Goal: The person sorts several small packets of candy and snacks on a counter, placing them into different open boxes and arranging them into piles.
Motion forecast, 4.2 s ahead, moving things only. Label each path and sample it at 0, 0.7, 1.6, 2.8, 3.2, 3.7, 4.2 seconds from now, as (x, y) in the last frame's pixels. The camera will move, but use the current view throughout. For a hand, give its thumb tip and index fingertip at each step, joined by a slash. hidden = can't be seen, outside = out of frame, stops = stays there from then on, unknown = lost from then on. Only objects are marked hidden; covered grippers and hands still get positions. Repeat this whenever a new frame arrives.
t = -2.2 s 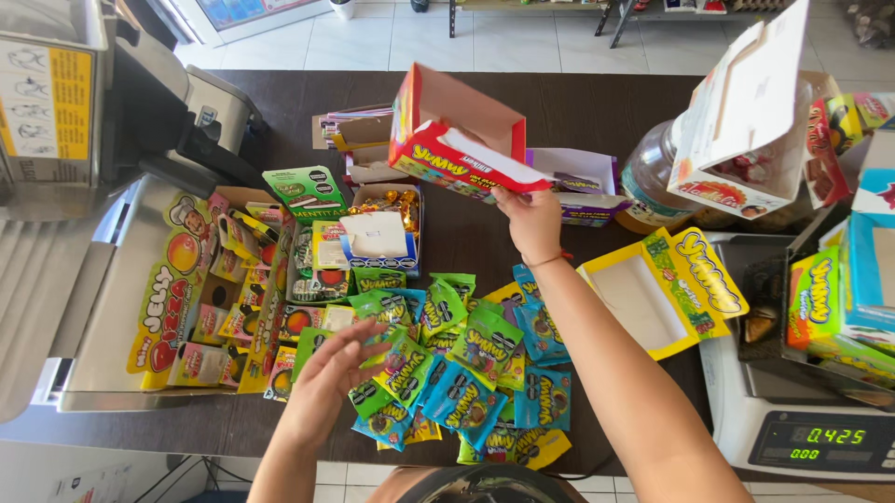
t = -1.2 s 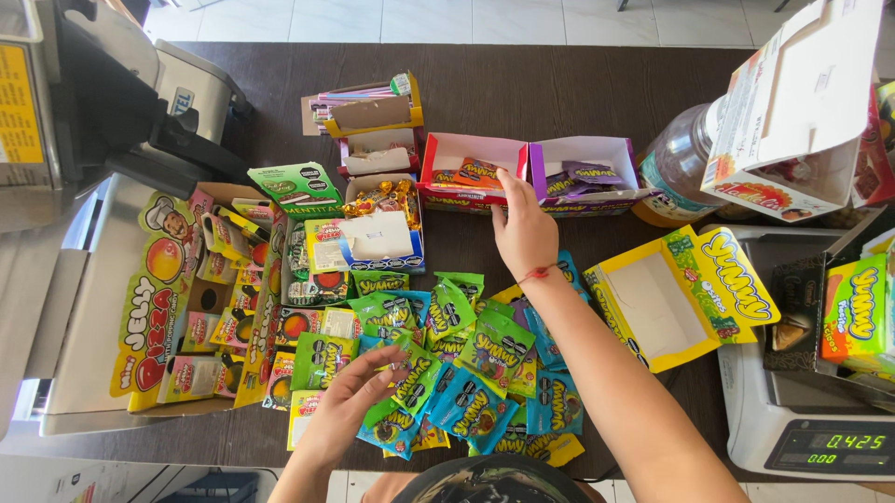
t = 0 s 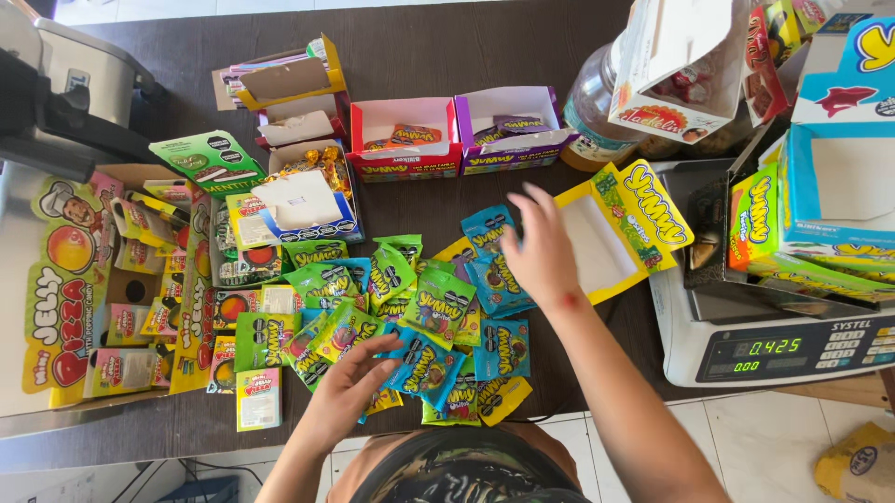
yellow Yummy display box: (610, 235) (605, 246) (608, 236) (570, 255) (587, 247) (592, 242) (592, 242)
green Yummy candy packet: (439, 306) (439, 306) (439, 306) (439, 306) (439, 306) (439, 306) (415, 307)
left hand: (389, 365)/(397, 342) (447, 373)/(447, 342) (533, 336)/(532, 297) (505, 329)/(500, 289) (490, 324)/(495, 312) (404, 340)/(413, 326) (351, 348)/(350, 333)
right hand: (509, 226)/(511, 195) (585, 323)/(576, 300) (619, 304)/(605, 280) (646, 216)/(650, 192) (654, 225)/(681, 196) (478, 328)/(467, 311) (429, 342)/(434, 303)

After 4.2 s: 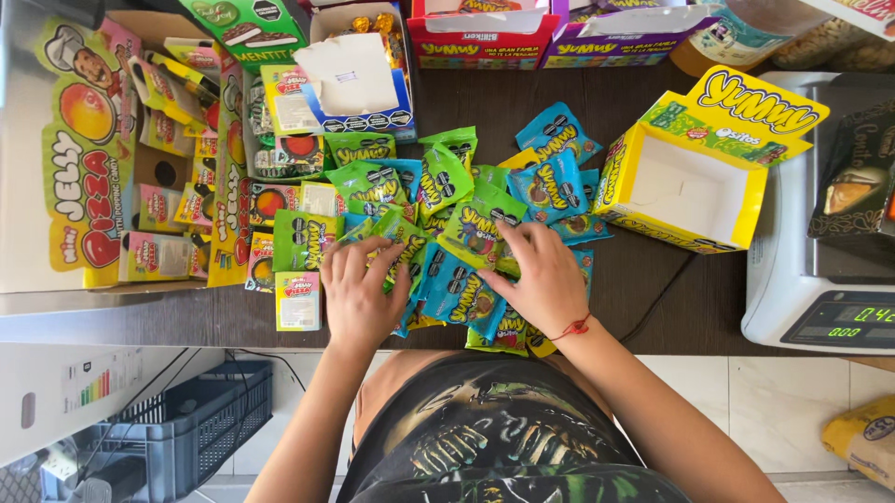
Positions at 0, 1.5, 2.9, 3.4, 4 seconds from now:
green Yummy candy packet: (478, 226) (653, 157) (668, 156) stops
green Yummy candy packet: (396, 245) (396, 245) (400, 247) (405, 253) (495, 205)
lime green Yummy candy packet: hidden hidden (485, 173) (510, 221) hidden
left hand: (401, 264)/(401, 248) (637, 234)/(647, 208) (394, 256)/(370, 227) (395, 249)/(376, 229) (451, 233)/(445, 229)
right hand: (487, 267)/(498, 224) (671, 148)/(675, 142) (519, 147)/(518, 147) (532, 192)/(533, 185) (502, 225)/(521, 189)

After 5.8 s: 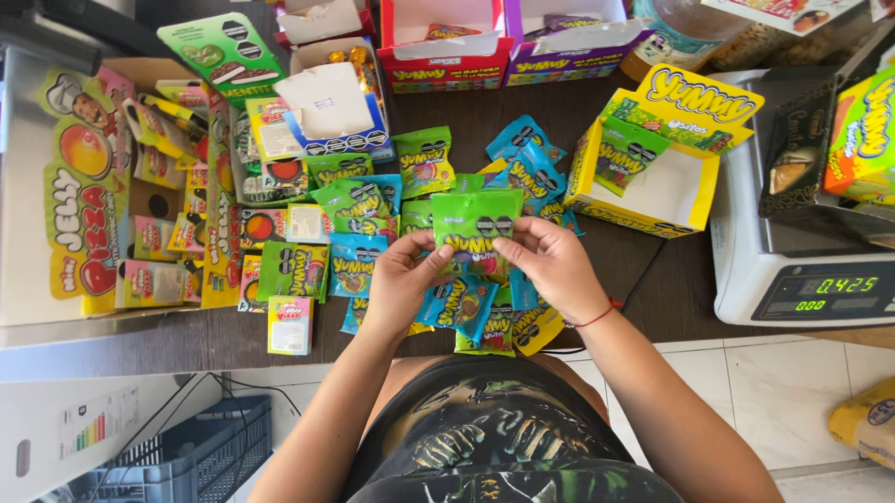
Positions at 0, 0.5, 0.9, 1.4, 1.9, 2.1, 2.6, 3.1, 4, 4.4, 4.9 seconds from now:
green Yummy candy packet: (475, 231) (629, 172) (658, 170) (677, 167) stops
green Yummy candy packet: (352, 205) (352, 205) (352, 205) (352, 205) (352, 205) (352, 205) (357, 197) (412, 217) (629, 169) (627, 156) (621, 160)
left hand: (445, 247)/(442, 239) (473, 264)/(470, 241) (457, 268)/(456, 247) (462, 266)/(460, 244) (337, 248)/(330, 227) (358, 269)/(346, 247) (374, 281)/(360, 256) (405, 244)/(397, 227) (457, 272)/(460, 246) (427, 270)/(426, 244) (367, 284)/(361, 266)
right hand: (496, 238)/(495, 236) (652, 182)/(659, 166) (694, 178)/(696, 160) (698, 171)/(723, 149) (448, 232)/(439, 224) (387, 225)/(379, 205) (363, 199)/(376, 188) (434, 215)/(433, 219) (646, 174)/(650, 156) (649, 163)/(670, 139) (445, 215)/(430, 188)

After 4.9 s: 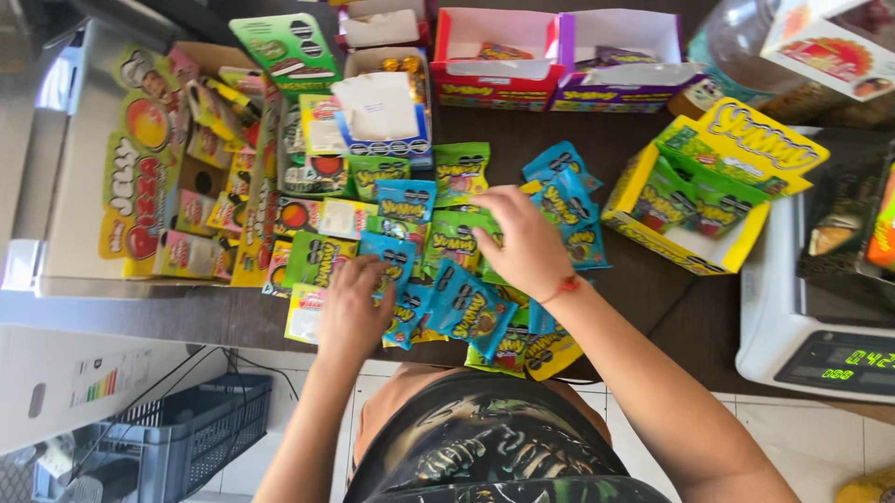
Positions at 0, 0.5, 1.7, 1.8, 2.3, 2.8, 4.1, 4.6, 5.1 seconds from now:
blue Yummy candy packet: (390, 260) (390, 260) (400, 239) (404, 236) (410, 222) (411, 211) stops
blue Yummy candy packet: hidden (394, 310) (394, 310) (394, 310) (386, 296) (369, 267) (427, 262) (403, 278) (405, 265)
blue Yummy candy packet: (468, 307) (468, 307) (468, 307) (468, 307) (468, 307) (461, 304) (509, 250) (504, 253) (482, 248)
left hand: (394, 285)/(391, 266) (383, 317)/(366, 294) (396, 318)/(372, 281) (395, 317)/(371, 277) (374, 295)/(366, 264) (352, 277)/(351, 253) (406, 258)/(415, 272) (387, 250)/(389, 262) (393, 255)/(379, 237)
right hand: (481, 229)/(470, 201) (413, 224)/(410, 187) (418, 225)/(425, 213) (424, 221)/(430, 212) (441, 208)/(448, 192) (452, 280)/(449, 246) (537, 240)/(533, 239) (536, 238)/(530, 237) (514, 233)/(507, 226)

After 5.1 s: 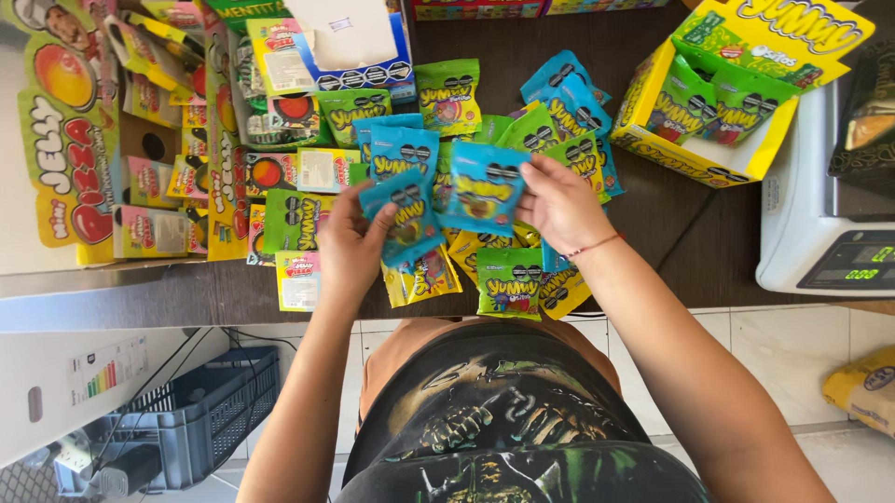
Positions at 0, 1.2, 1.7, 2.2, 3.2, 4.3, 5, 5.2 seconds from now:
green Yummy candy packet: (509, 282) (509, 295) (552, 253) (800, 93) (730, 110) (751, 100) stops
lime green Yummy candy packet: (579, 162) (579, 162) (579, 162) (579, 162) (579, 162) hidden (619, 188) (634, 180)
blue Yummy candy packet: (403, 217) (389, 208) (389, 208) (389, 208) (389, 208) (364, 220) (360, 170) (348, 161)
blue Yummy candy packet: (484, 189) (459, 176) (459, 176) (459, 176) (459, 176) (411, 162) (393, 140) (393, 140)
left hand: (389, 207)/(369, 189) (501, 315)/(482, 286) (529, 285)/(535, 244) (627, 211)/(654, 163) (536, 265)/(539, 232) (475, 193)/(453, 166) (466, 204)/(409, 172) (460, 203)/(410, 173)
right hand: (522, 166)/(512, 159) (527, 309)/(544, 274) (555, 255)/(567, 265) (842, 102)/(847, 94) (761, 118)/(750, 96) (551, 187)/(547, 161) (502, 166)/(519, 155) (478, 154)/(502, 144)

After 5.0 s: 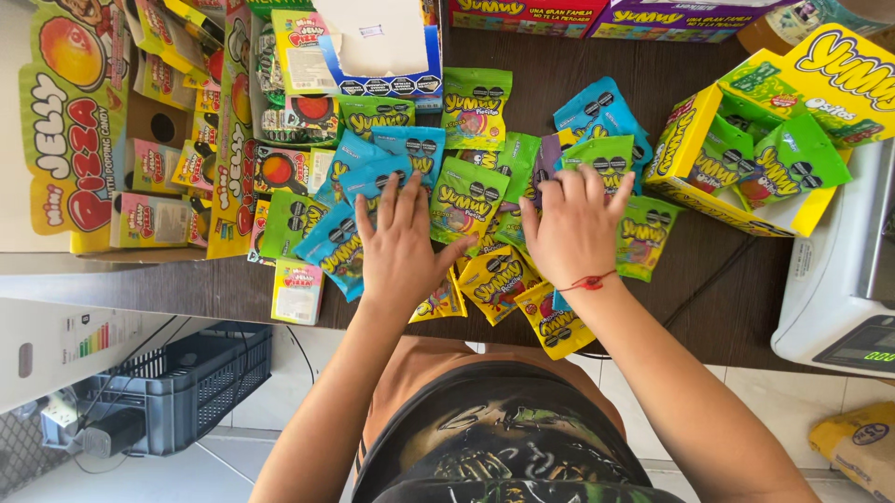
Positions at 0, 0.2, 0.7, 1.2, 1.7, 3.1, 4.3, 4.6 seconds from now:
green Yummy candy packet: (515, 161) (515, 161) (541, 141) (528, 192) (650, 218) (763, 171) stops
lime green Yummy candy packet: (642, 236) (669, 231) (669, 231) (669, 231) (669, 231) (669, 231) (669, 231) hidden
left hand: (481, 239)/(425, 195) (474, 234)/(426, 194) (459, 230)/(443, 215) (522, 228)/(513, 213) (651, 245)/(626, 230) (543, 279)/(542, 242) (404, 266)/(399, 245) (404, 267)/(350, 234)
right hand: (523, 201)/(542, 190) (499, 183)/(526, 174) (585, 129)/(580, 137) (560, 140)/(553, 151) (650, 232)/(665, 221) (611, 270)/(608, 246) (603, 210)/(625, 184) (622, 184)/(612, 177)

